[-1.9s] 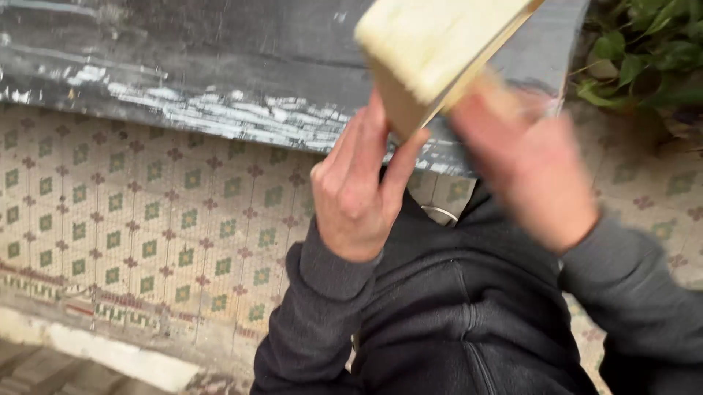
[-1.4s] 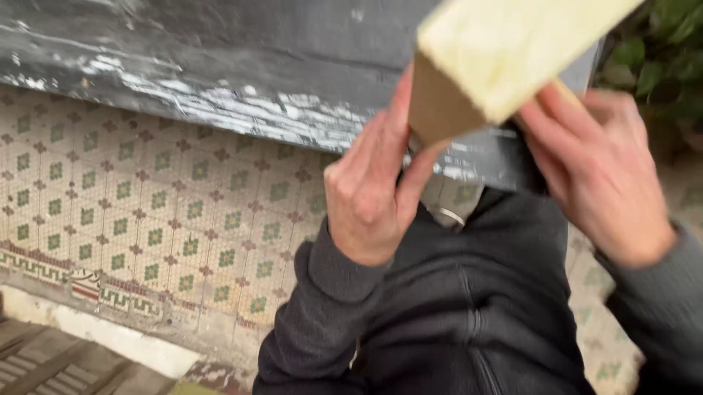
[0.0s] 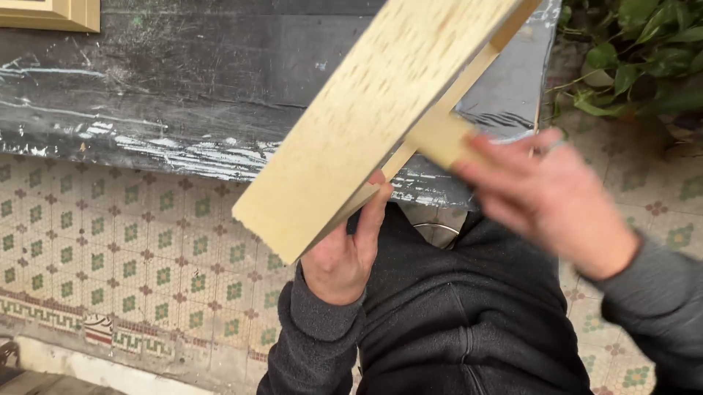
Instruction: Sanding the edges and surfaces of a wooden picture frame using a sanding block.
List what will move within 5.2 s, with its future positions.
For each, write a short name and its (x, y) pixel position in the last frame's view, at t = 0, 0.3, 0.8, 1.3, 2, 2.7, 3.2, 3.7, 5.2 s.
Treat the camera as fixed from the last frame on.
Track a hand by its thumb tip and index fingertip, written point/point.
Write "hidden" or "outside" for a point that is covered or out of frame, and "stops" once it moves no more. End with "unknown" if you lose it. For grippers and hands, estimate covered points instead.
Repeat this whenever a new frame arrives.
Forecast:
light wooden picture frame: (373, 104) (358, 99) (332, 92) (281, 72) (263, 14) (286, 6) (276, 10) (265, 40) (326, 71)
sanding block: (467, 154) (465, 140) (438, 146) (472, 86) (496, 104) (470, 88) (486, 60) (487, 111) (441, 143)
left hand: (383, 183)/(372, 164) (380, 181)/(368, 165) (374, 188)/(343, 150) (368, 191)/(320, 140) (297, 123)/(260, 75) (285, 106)/(266, 72) (279, 108)/(261, 76) (289, 113)/(269, 83) (289, 99)/(263, 66)
right hand: (469, 199)/(445, 161) (476, 191)/(451, 154) (477, 174)/(456, 127) (492, 152)/(477, 107) (492, 159)/(476, 118) (495, 140)/(478, 98) (498, 130)/(482, 93) (502, 168)/(466, 129) (439, 199)/(423, 161)

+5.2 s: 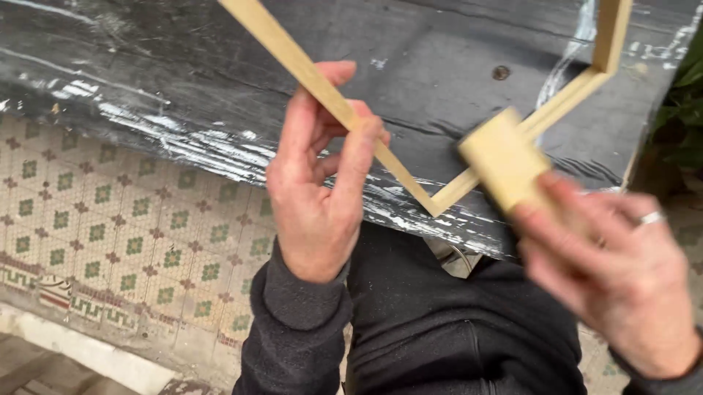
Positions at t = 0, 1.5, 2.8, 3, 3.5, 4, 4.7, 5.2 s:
light wooden picture frame: (428, 88) (455, 111) (465, 105) (479, 114) (583, 90) (627, 260) (559, 216) (573, 210)
sanding block: (527, 192) (494, 222) (625, 238) (664, 252) (669, 238) (502, 196) (497, 187) (467, 199)
left hand: (369, 115)/(342, 64) (385, 122)/(347, 65) (393, 173)/(360, 116) (421, 212)/(358, 153) (417, 282)/(377, 191) (486, 321)/(468, 265) (433, 258)/(422, 227) (431, 259)/(423, 228)
right hand: (508, 255)/(503, 211) (493, 266)/(480, 227) (639, 290)/(653, 258) (657, 314)/(690, 276) (642, 312)/(672, 265) (497, 260)/(496, 215) (497, 271)/(490, 240) (497, 294)/(484, 256)

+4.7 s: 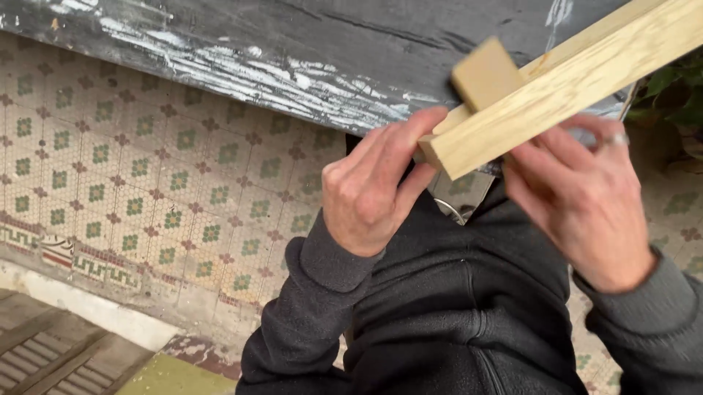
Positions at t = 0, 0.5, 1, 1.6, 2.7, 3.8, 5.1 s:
light wooden picture frame: (560, 82) (574, 74) (582, 63) (570, 59) (581, 73) (534, 51) (528, 42)
sanding block: (500, 93) (470, 105) (442, 99) (483, 69) (637, 73) (671, 25) outside
left hand: (435, 150)/(427, 103) (433, 152)/(428, 103) (437, 148)/(432, 97) (435, 146)/(425, 115) (425, 158)/(406, 108) (396, 169)/(373, 137) (392, 166)/(372, 134)
right hand: (495, 180)/(490, 147) (495, 200)/(484, 161) (487, 190)/(478, 146) (524, 174)/(516, 116) (623, 139)/(624, 87) (670, 94)/(689, 37) outside

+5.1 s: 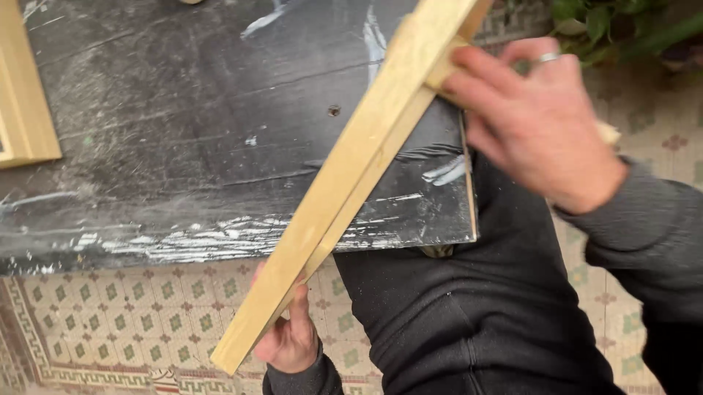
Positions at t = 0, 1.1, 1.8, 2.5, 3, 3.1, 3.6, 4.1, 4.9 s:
light wooden picture frame: (362, 148) (320, 127) (294, 115) (298, 123) (280, 159) (283, 155) (273, 194) (273, 206) (270, 241)
sanding block: (450, 68) (478, 84) (432, 130) (432, 139) (379, 131) (377, 199) (389, 159) (341, 248) (341, 240)
left hand: (298, 289)/(266, 277) (281, 278)/(261, 265) (250, 251)/(232, 229) (248, 245)/(228, 223) (244, 238)/(225, 213) (242, 236)/(223, 211) (244, 238)/(221, 216) (256, 245)/(223, 226) (262, 250)/(226, 228)
right hand: (474, 128)/(447, 95) (481, 155)/(457, 117) (463, 159)/(438, 124) (454, 179)/(424, 149) (436, 190)/(397, 159) (423, 233)/(381, 203) (415, 207)/(384, 183) (382, 279)/(342, 257) (357, 271)/(329, 252)

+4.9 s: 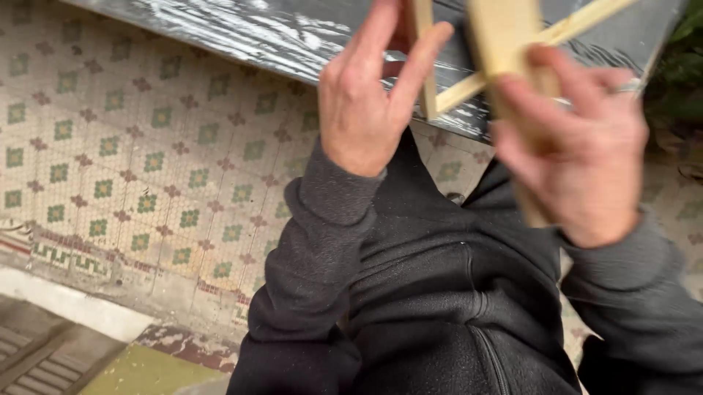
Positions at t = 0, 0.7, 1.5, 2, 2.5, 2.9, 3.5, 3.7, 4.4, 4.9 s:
light wooden picture frame: (461, 33) outside outside outside outside outside outside hidden outside outside
sanding block: (522, 88) (489, 134) (481, 128) (520, 98) (499, 114) (595, 117) outside (647, 82) (557, 19) (609, 10)
left hand: (438, 43)/outside (443, 25)/outside (442, 19)/outside (451, 24)/outside (440, 28)/outside (412, 105)/(391, 59) outside unknown
right hand: (498, 141)/(499, 96) (480, 173)/(479, 122) (467, 170)/(468, 118) (491, 145)/(493, 92) (518, 155)/(524, 98) unknown

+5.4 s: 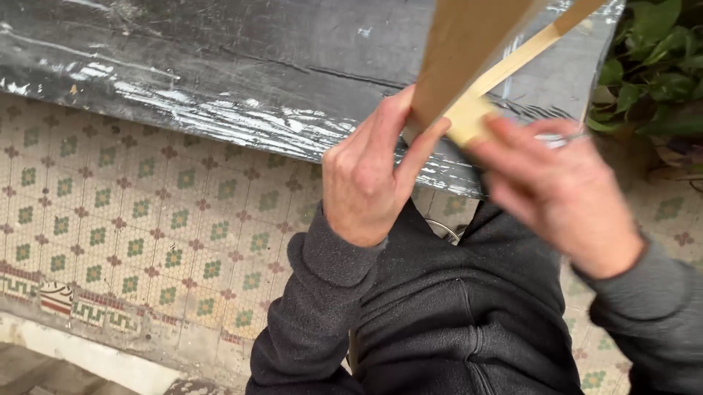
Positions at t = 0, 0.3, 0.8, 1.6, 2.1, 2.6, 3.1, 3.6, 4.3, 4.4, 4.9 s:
light wooden picture frame: (483, 38) (488, 42) (474, 38) (464, 56) (424, 33) (432, 64) (444, 52) (458, 59) (416, 13) (413, 1) outside
sanding block: (478, 126) (492, 121) (457, 132) (501, 78) (508, 130) (511, 116) (571, 63) (563, 75) (512, 66) (530, 93) (502, 86)
left hand: (445, 122)/(424, 83) (443, 121)/(422, 87) (442, 121)/(420, 91) (441, 126)/(421, 96) (445, 123)/(434, 102) (412, 153)/(407, 127) (403, 152)/(383, 110) (423, 143)/(410, 110) (439, 131)/(432, 107) (439, 127)/(431, 108) (405, 86)/(398, 64)
right hand: (490, 174)/(473, 131) (500, 174)/(483, 129) (479, 177)/(465, 128) (499, 166)/(480, 117) (528, 177)/(512, 131) (519, 168)/(514, 111) (545, 133)/(540, 82) (549, 139)/(544, 85) (533, 129)/(527, 86) (542, 134)/(538, 89) (534, 133)/(532, 90)

